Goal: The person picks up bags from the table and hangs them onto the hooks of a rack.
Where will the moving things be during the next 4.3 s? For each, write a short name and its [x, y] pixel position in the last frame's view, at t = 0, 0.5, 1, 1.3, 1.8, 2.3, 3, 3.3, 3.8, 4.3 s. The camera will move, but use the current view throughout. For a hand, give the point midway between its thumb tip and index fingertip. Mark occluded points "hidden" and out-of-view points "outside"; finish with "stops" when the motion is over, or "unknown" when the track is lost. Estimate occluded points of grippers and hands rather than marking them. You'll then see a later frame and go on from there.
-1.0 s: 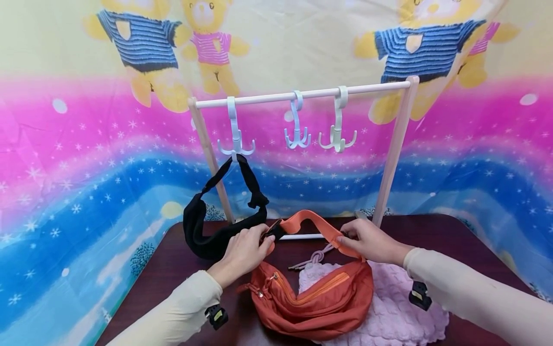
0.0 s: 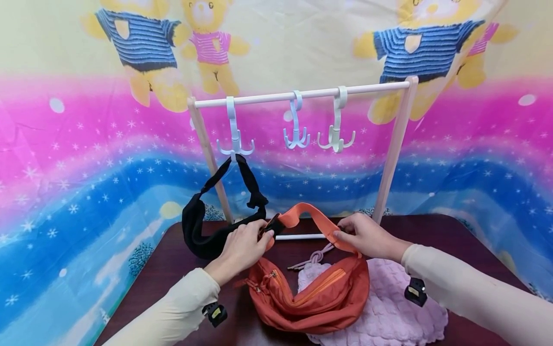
orange waist bag: [310, 298] [308, 295] [307, 292] [305, 290] [302, 285] [300, 280] [297, 271] [297, 271] [296, 268] [295, 265]
left hand: [275, 233] [275, 227] [275, 221] [274, 218] [272, 215] [270, 209] [270, 206] [269, 205] stops
right hand: [336, 237] [335, 234] [333, 231] [333, 228] [331, 226] [329, 222] [329, 216] [329, 215] [329, 213] [329, 209]

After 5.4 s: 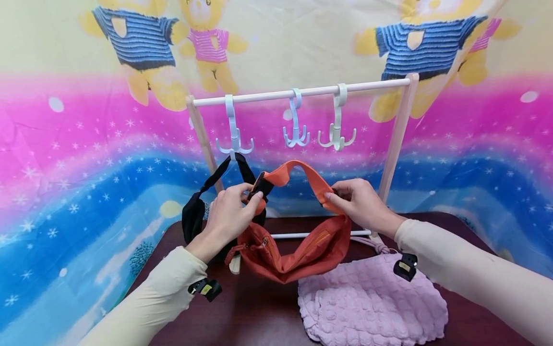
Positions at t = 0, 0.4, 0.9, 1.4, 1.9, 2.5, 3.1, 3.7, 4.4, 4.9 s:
orange waist bag: [294, 258] [294, 255] [293, 253] [291, 249] [289, 246] [289, 242] [286, 240] [284, 238] stops
left hand: [263, 191] [263, 187] [262, 182] [257, 176] [256, 170] [257, 163] stops
right hand: [327, 198] [329, 194] [330, 189] [327, 183] [326, 175] [324, 170] [321, 166] [319, 165] [316, 164] [314, 166]

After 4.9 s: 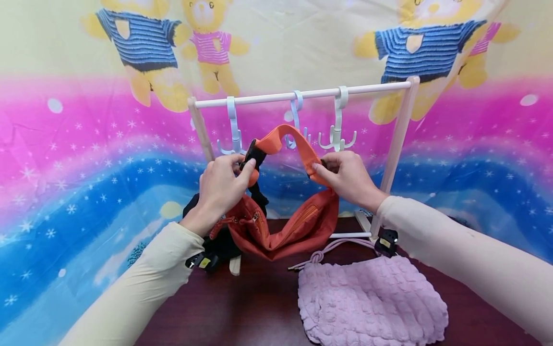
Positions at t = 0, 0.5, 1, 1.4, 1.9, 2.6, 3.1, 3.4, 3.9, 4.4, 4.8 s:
orange waist bag: [282, 237] [281, 239] [282, 241] [281, 243] [283, 244] [285, 244] [287, 243] [289, 243] [292, 242] [294, 240] [295, 238]
left hand: [256, 160] [257, 162] [259, 166] [261, 170] [264, 176] [271, 181] [274, 181] [275, 185] [279, 186] stops
right hand: [314, 167] [313, 171] [313, 174] [312, 178] [313, 180] [310, 182] [308, 182] stops

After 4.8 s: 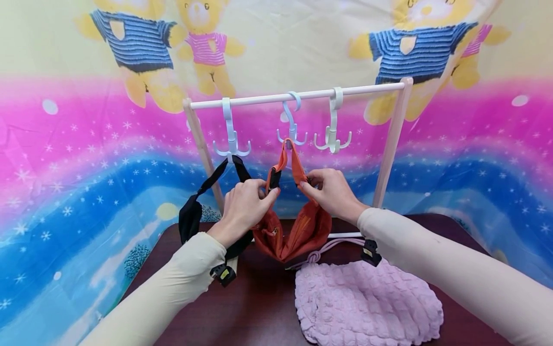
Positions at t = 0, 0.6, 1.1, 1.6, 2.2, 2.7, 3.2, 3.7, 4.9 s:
orange waist bag: [291, 238] [292, 237] [294, 235] [297, 233] [299, 231] [300, 228] [300, 226] stops
left hand: [278, 189] [278, 189] [277, 189] [276, 191] [275, 192] [277, 197] [279, 202] [279, 207] [278, 216]
right hand: [302, 184] [302, 184] [306, 185] [309, 188] [314, 189] [317, 190] [320, 192] [322, 195] [328, 210]

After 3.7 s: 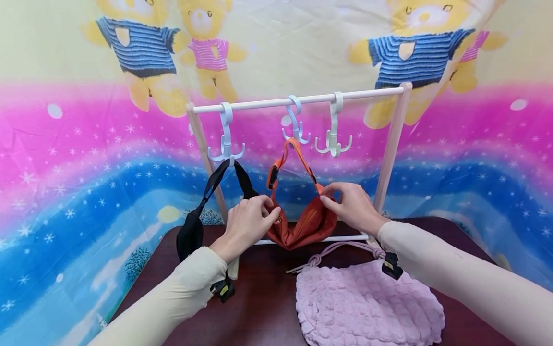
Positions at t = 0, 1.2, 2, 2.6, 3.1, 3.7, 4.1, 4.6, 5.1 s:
left hand: [280, 209] [279, 218] [283, 224] [287, 229] [292, 240] [298, 246] [302, 253] [305, 257] [308, 260]
right hand: [323, 198] [329, 213] [330, 226] [333, 232] [337, 237] [343, 244] [344, 250] [349, 253] [359, 250]

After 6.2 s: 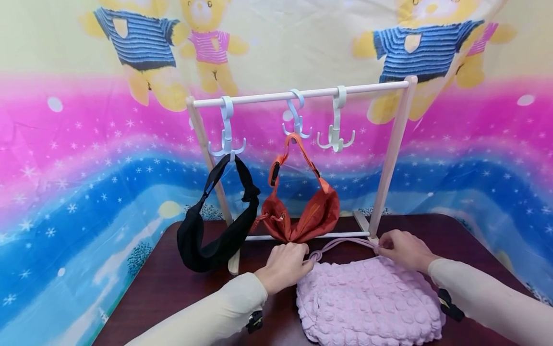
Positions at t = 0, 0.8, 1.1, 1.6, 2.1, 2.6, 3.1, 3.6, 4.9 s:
pink quilted handbag: [370, 302] [370, 302] [370, 304] [369, 310] [369, 316] stops
left hand: [311, 262] [318, 267] [317, 267] [316, 267] [314, 273] [314, 277] [315, 283] stops
right hand: [380, 252] [383, 255] [385, 257] [388, 262] [391, 273] [391, 282] stops

